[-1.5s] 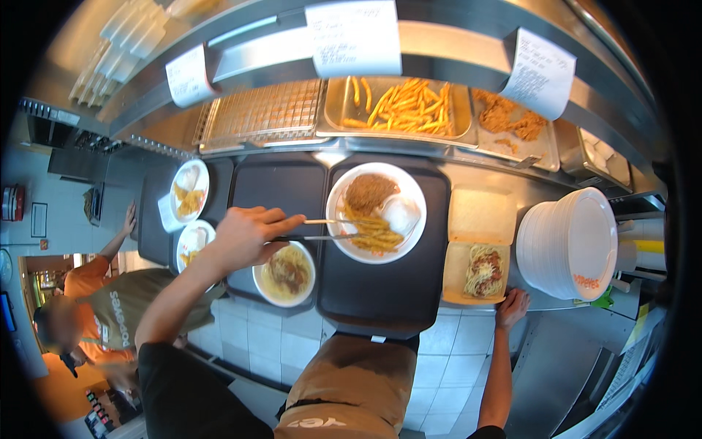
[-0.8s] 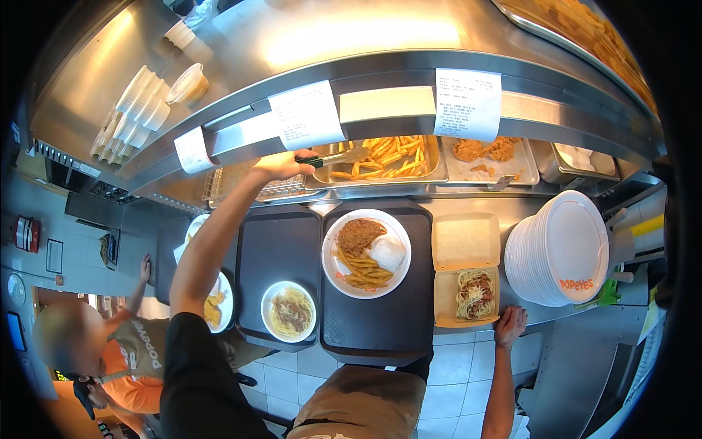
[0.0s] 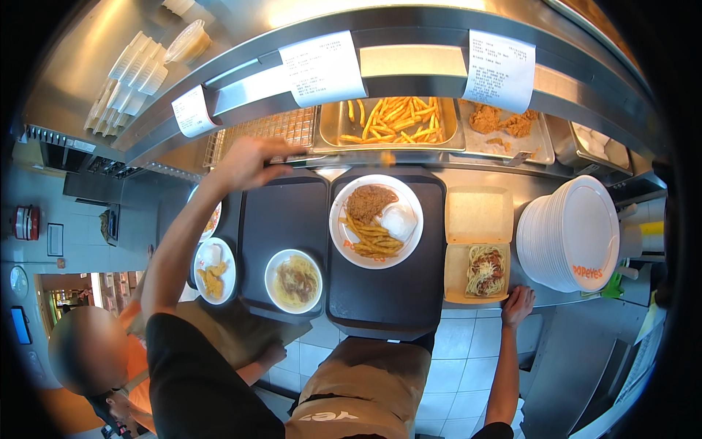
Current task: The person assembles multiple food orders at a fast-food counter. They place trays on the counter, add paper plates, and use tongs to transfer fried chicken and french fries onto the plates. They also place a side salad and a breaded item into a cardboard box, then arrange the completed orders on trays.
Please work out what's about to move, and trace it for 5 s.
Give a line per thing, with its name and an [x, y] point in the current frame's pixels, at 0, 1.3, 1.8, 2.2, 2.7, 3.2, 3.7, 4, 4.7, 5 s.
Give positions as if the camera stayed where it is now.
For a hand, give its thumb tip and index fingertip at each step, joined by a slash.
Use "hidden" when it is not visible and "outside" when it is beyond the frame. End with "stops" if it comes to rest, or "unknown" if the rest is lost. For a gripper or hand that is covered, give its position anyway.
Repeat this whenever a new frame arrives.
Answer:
metal tongs with dark handles: [310, 160] [348, 121] [315, 239] [298, 234] [318, 242] [345, 249] [330, 236] [325, 135] [541, 321] [606, 289]
left hand: [287, 175]/[304, 150] [322, 117]/[334, 99] [293, 257]/[301, 235] [276, 252]/[282, 231] [294, 259]/[303, 237] [319, 261]/[335, 243] [296, 253]/[312, 228] [316, 165]/[311, 142] [507, 371]/[526, 341] [442, 196]/[434, 178]
right hand: [519, 287]/[517, 291] [520, 287]/[518, 291] [519, 285]/[518, 289] [519, 282]/[518, 285] [517, 282]/[517, 285] [517, 281]/[517, 285] [517, 282]/[517, 285] [518, 281]/[517, 284] [509, 355]/[528, 340] [592, 316]/[603, 313]

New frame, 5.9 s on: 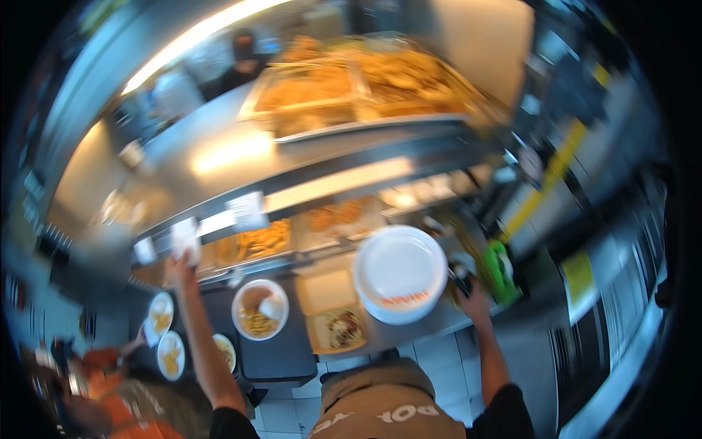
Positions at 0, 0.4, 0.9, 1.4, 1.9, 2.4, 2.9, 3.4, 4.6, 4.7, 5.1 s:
metal tongs with dark handles: [458, 274] [485, 315] hidden hidden hidden hidden hidden hidden hidden hidden hidden
white paper order receipt: [185, 239] [252, 364] [261, 346] [260, 348] [260, 348] [260, 348] [253, 361] [228, 374] [121, 373] [121, 373] [115, 351]
dark tray with a plate of chicken, rice and fries: [274, 335] [274, 335] [274, 335] [274, 335] [274, 335] [283, 329] [279, 345] [257, 351] [131, 365] [131, 363] [122, 342]
left hand: [188, 254]/[184, 249] [256, 366]/[248, 365] [269, 348]/[251, 359] [175, 153]/[156, 134] [211, 280]/[198, 272] [294, 370]/[293, 370] [295, 387]/[291, 386] [276, 398]/[274, 393] [158, 400]/[160, 396] [150, 397]/[152, 392] [132, 371]/[136, 368]
right hand: [459, 292]/[474, 283] [491, 336]/[507, 324] [479, 305]/[498, 295] [483, 283]/[497, 276] [554, 306]/[553, 296] [387, 368]/[368, 354] [384, 355]/[374, 349] [402, 332]/[400, 320] [353, 344]/[361, 334] [351, 351]/[360, 343] [338, 368]/[347, 363]

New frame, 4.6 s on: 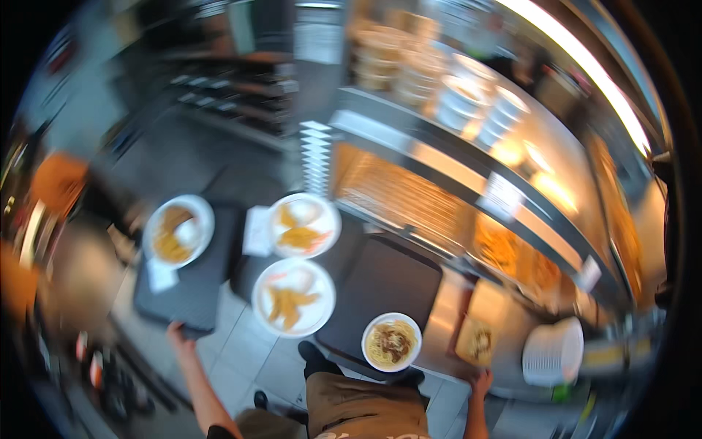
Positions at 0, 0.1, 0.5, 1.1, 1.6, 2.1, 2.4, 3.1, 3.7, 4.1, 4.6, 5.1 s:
white paper order receipt: [162, 275] [156, 268] [147, 209] [159, 177] stops
dark tray with a plate of chicken, rice and fries: [186, 267] [182, 257] [167, 203] [176, 172] stops
empty dark serving tray: [241, 192] [241, 192] [241, 192] [241, 192] [226, 214] [210, 225] [203, 257] [265, 411] [249, 425] [209, 401] [188, 388] [372, 411]
dark tray with a plate of spaghetti: [382, 302] [382, 302] [382, 302] [382, 302] [382, 302] [382, 302] [382, 302] [382, 302] [381, 303] [377, 300] [340, 282] [337, 274]
left hand: [185, 326]/[188, 317] [169, 310]/[172, 301] [147, 244]/[152, 240] [136, 215]/[141, 217] [202, 259]/[210, 258] [187, 266]/[196, 264] [177, 297]/[188, 295] [239, 429]/[245, 420] outside/[234, 437] outside/[216, 433] [188, 425]/[195, 414] [250, 420]/[257, 412]
right hand: [482, 373]/[487, 367] [477, 378]/[482, 373] [464, 389]/[467, 386] [449, 408]/[451, 404] [445, 387]/[448, 381] [432, 380]/[433, 373] [444, 358]/[441, 352] [468, 343]/[464, 339] [416, 320]/[416, 309] [411, 323]/[416, 310] [376, 306]/[380, 293] [435, 371]/[432, 366]

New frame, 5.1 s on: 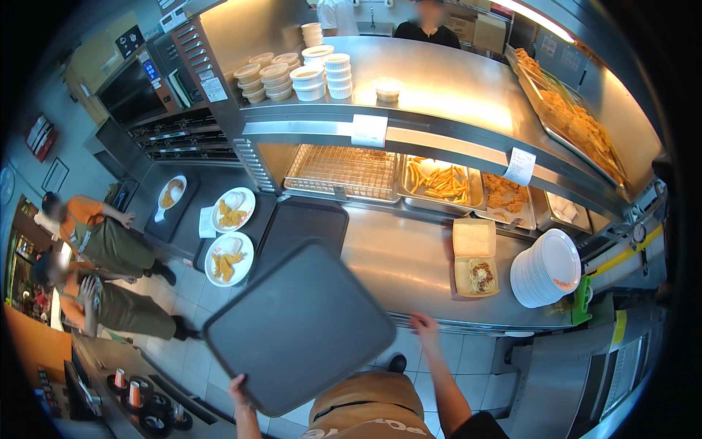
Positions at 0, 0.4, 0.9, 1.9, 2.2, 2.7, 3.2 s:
empty dark serving tray: [298, 327] [373, 345] [283, 402] [280, 407] [279, 372] [392, 361] [350, 324]
left hand: [241, 376]/[248, 371] [319, 385]/[318, 371] outside [291, 407]/[285, 410] [286, 395]/[279, 390] [350, 371]/[363, 360] [315, 375]/[312, 361]
right hand: [414, 319]/[411, 314] [466, 335]/[461, 330] [290, 373]/[270, 359] [364, 351]/[363, 351] [426, 362]/[426, 362] [474, 384]/[478, 382] [420, 371]/[419, 370]

